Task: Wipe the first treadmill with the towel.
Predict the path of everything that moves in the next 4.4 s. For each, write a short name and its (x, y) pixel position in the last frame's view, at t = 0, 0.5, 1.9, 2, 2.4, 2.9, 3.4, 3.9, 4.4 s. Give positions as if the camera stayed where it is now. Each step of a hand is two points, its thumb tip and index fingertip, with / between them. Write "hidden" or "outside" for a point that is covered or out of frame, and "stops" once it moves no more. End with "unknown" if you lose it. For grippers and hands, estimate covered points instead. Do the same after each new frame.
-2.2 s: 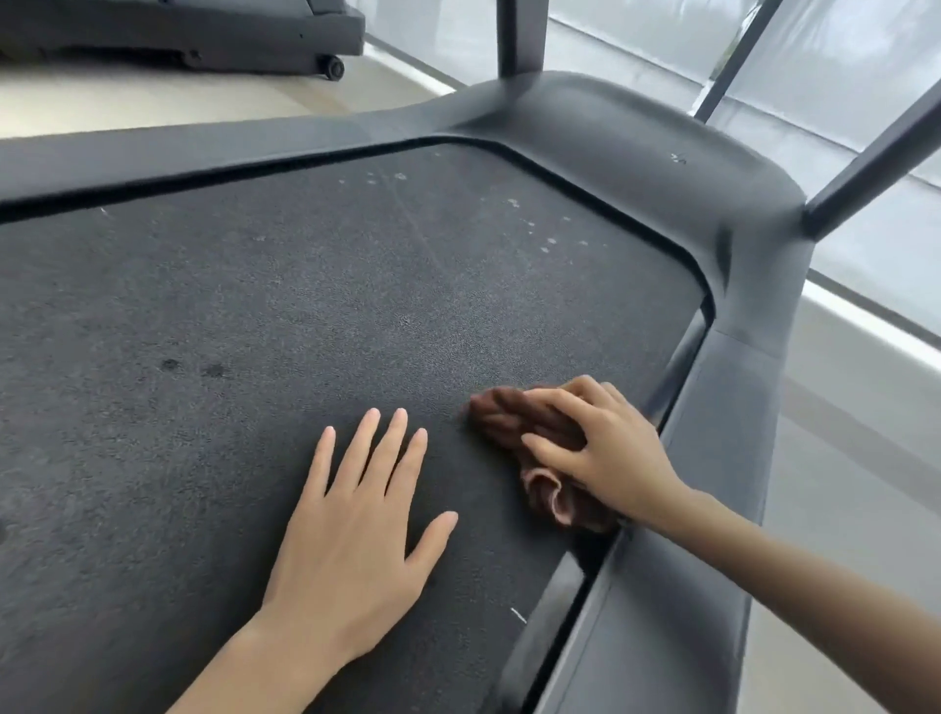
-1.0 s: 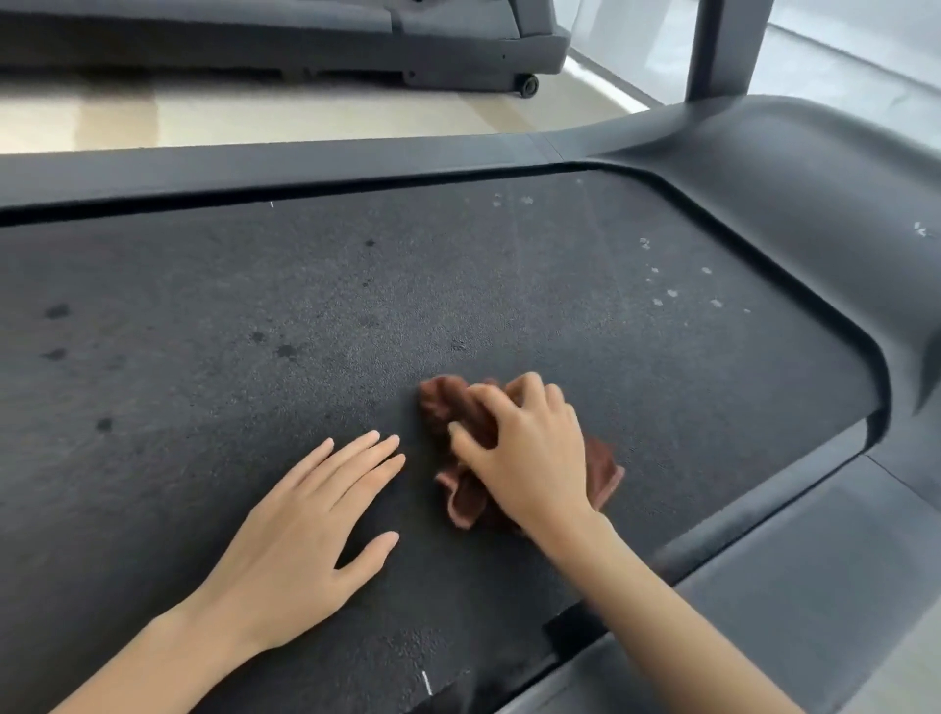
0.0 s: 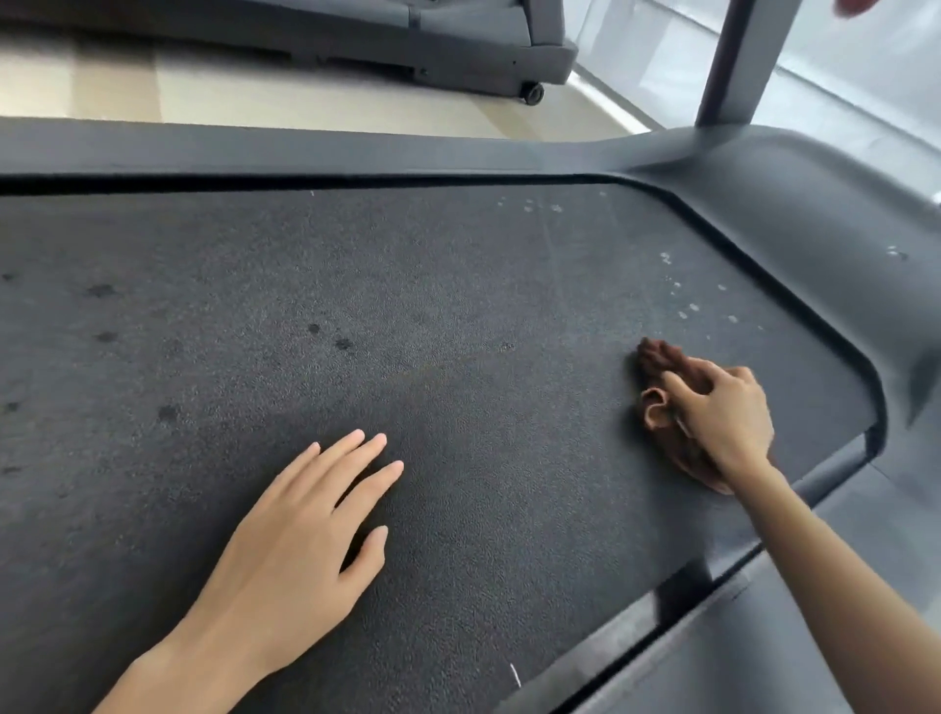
brown towel: (679, 412) (681, 464) (805, 386) (816, 367) (760, 389) (745, 354) (796, 338) (729, 343) (607, 376)
left hand: (382, 525)/(392, 473) (588, 465)/(586, 395) (691, 420)/(671, 377) (691, 420)/(672, 377) (684, 423)/(672, 383) (666, 425)/(663, 389) (654, 419)/(653, 396) (645, 412)/(634, 395) (484, 490)/(477, 466)
right hand: (661, 371)/(674, 354) (660, 437)/(664, 401) (797, 362)/(803, 347) (814, 344)/(826, 338) (743, 370)/(744, 348) (729, 327)/(740, 320) (784, 312)/(799, 311) (717, 318)/(723, 306) (579, 349)/(593, 338)

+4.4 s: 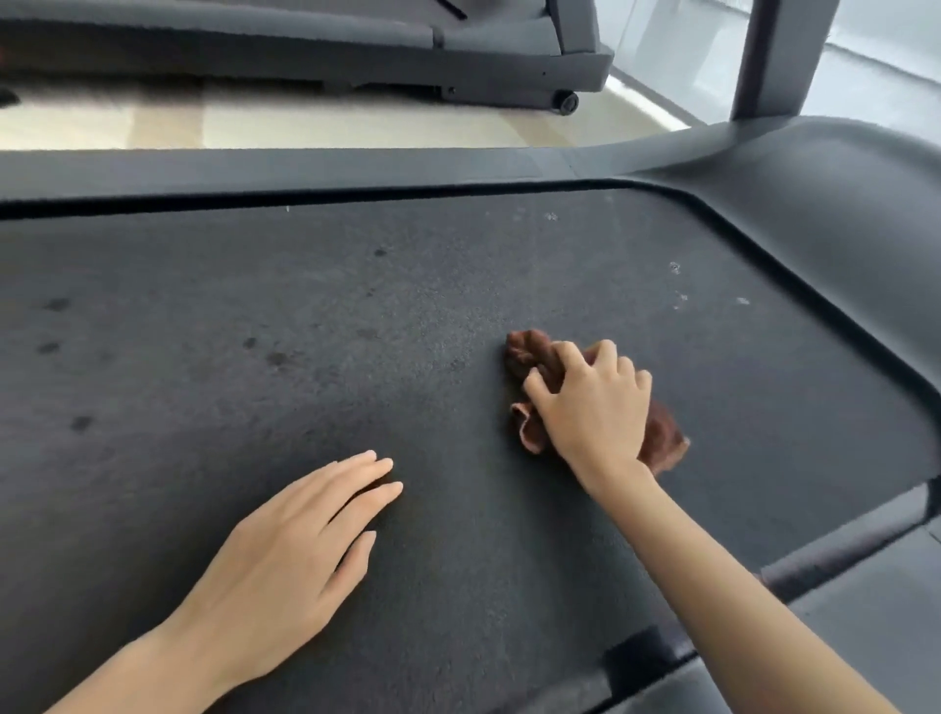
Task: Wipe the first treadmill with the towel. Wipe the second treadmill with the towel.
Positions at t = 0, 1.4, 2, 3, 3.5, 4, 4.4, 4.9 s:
brown towel: (570, 400) (434, 442) outside outside outside hidden hidden hidden
left hand: (373, 528)/(390, 498) outside outside outside unknown
right hand: (537, 370)/(559, 357) (391, 423)/(422, 392) outside outside outside unknown

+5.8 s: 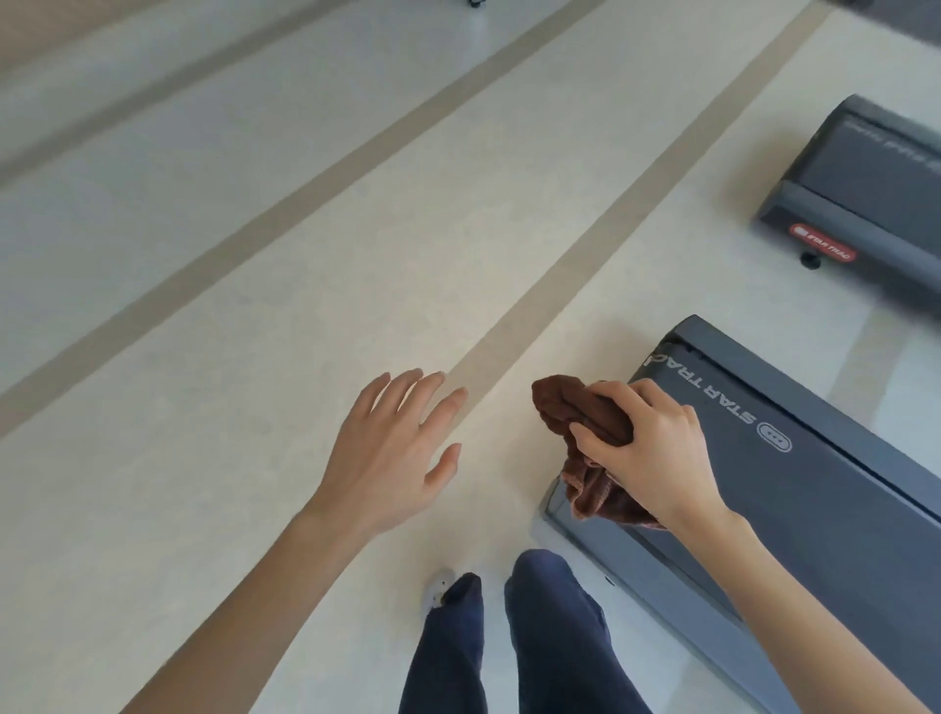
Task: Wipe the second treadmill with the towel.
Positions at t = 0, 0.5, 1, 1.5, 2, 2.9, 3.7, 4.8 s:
brown towel: (598, 449) (674, 313) (698, 179) (701, 101) (796, 93) (891, 32) outside (800, 287)
left hand: (448, 439)/(446, 399) (549, 261)/(547, 254) (615, 131)/(625, 127) (650, 42)/(667, 56) (782, 25)/(801, 39) (919, 18)/(939, 37) outside (847, 321)/(840, 335)
right hand: (577, 425)/(584, 394) (657, 289)/(667, 273) (692, 162)/(709, 154) (709, 84)/(730, 88) (808, 82)/(828, 88) (912, 28)/(925, 45) outside (809, 295)/(798, 306)

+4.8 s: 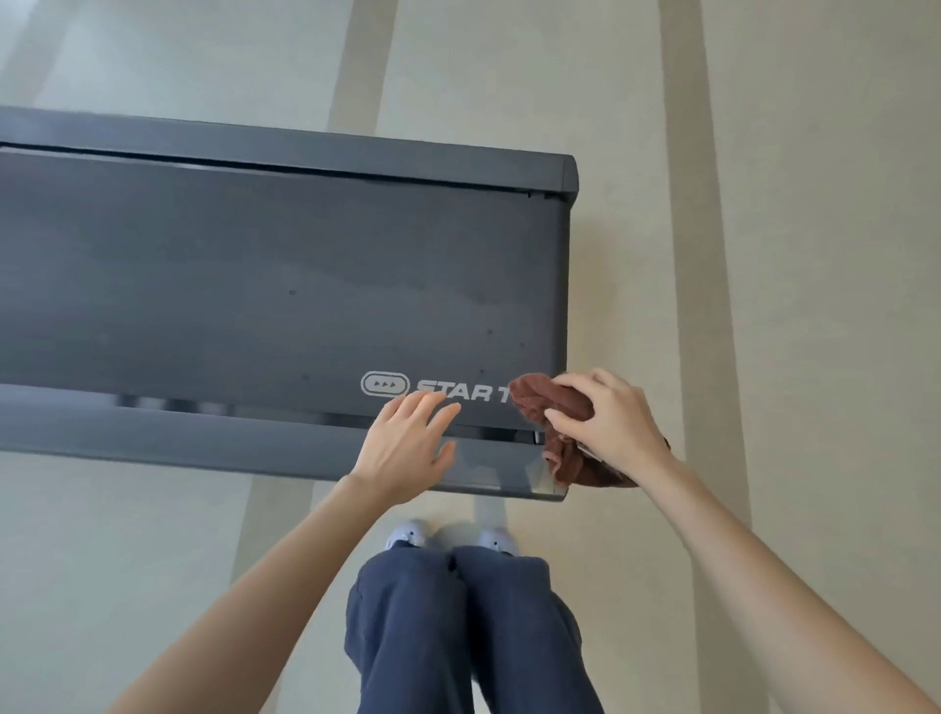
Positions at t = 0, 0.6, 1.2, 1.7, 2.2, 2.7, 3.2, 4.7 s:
brown towel: (568, 427) (518, 381) (524, 315) (509, 408) (502, 298) (485, 395) (469, 281) (470, 415)
left hand: (444, 448)/(446, 413) (460, 388)/(461, 364) (461, 386)/(461, 363) (459, 387)/(454, 360) (459, 385)/(454, 360) (427, 376)/(415, 352) (425, 374)/(415, 351) (397, 396)/(393, 373)
right hand: (549, 412)/(551, 385) (499, 376)/(515, 357) (507, 305)/(522, 293) (490, 405)/(502, 387) (484, 286)/(492, 270) (467, 391)/(471, 375) (449, 272)/(455, 257) (449, 419)/(449, 400)

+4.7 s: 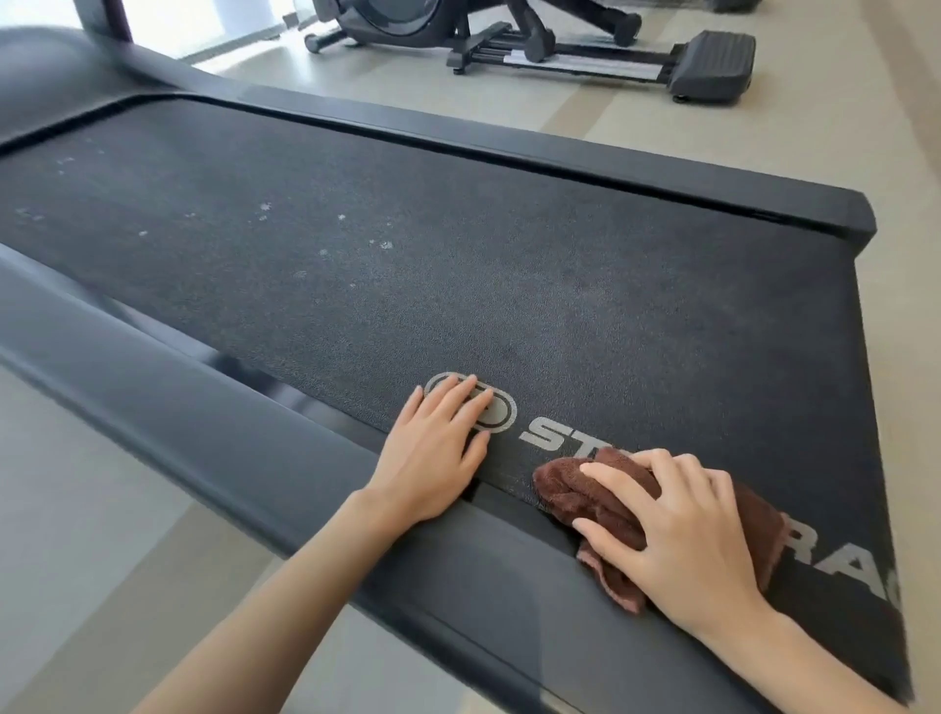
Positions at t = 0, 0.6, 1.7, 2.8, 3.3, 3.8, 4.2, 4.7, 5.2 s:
brown towel: (640, 523) (574, 295) (561, 284) (473, 252) (371, 387) (398, 259) (333, 377) (356, 311) (410, 214)
left hand: (484, 426)/(490, 384) (462, 369)/(475, 329) (429, 353)/(444, 316) (314, 327)/(330, 294) (271, 325)/(269, 291) (277, 327)/(266, 290) (263, 322)/(250, 286) (256, 331)/(247, 293) (246, 297)/(252, 269)
right hand: (585, 512)/(593, 473) (540, 270)/(561, 257) (528, 255)/(551, 247) (437, 231)/(460, 221) (332, 390)/(342, 364) (361, 247)/(379, 234) (303, 373)/(319, 355) (323, 305)/(342, 291) (378, 197)/(397, 187)

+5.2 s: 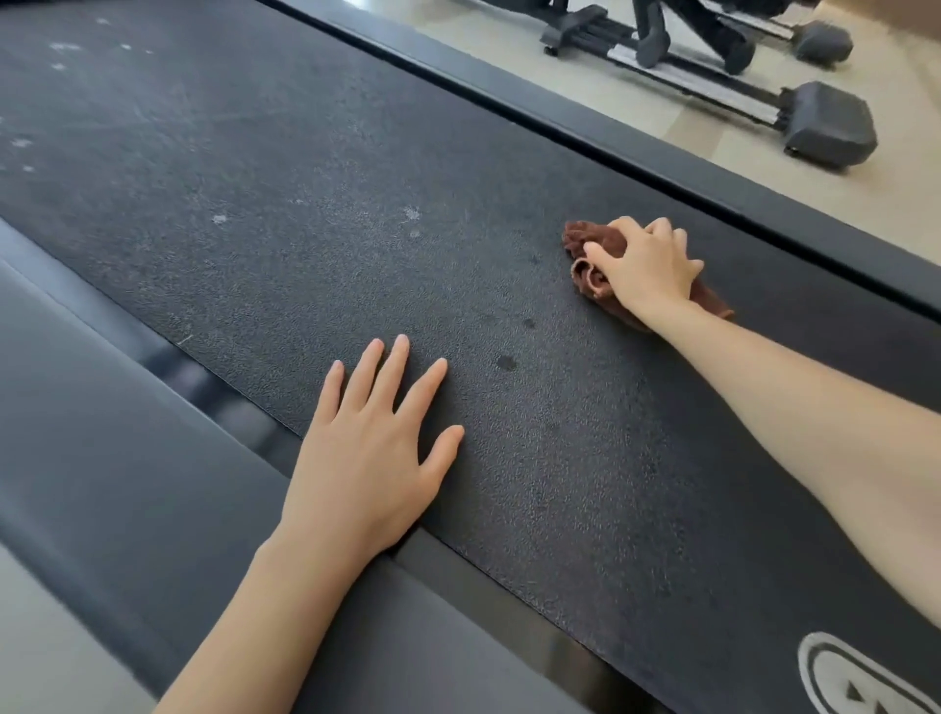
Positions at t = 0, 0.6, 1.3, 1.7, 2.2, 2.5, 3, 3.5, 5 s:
brown towel: (625, 275) (568, 421) (539, 439) (514, 374) (511, 473) (527, 325) (499, 218) (347, 361) (196, 235)
left hand: (461, 421)/(441, 347) (461, 429)/(442, 356) (393, 419)/(359, 347) (387, 425)/(357, 346) (360, 459)/(350, 379) (354, 437)/(354, 364) (220, 329)/(247, 280) (187, 284)/(215, 241) outside/(47, 199)
right hand: (589, 241)/(608, 229) (523, 420)/(515, 381) (473, 436)/(479, 396) (446, 351)/(458, 322) (446, 487)/(446, 446) (482, 314)/(488, 284) (460, 181)/(486, 172) (285, 353)/(302, 327) (138, 215)/(172, 189)

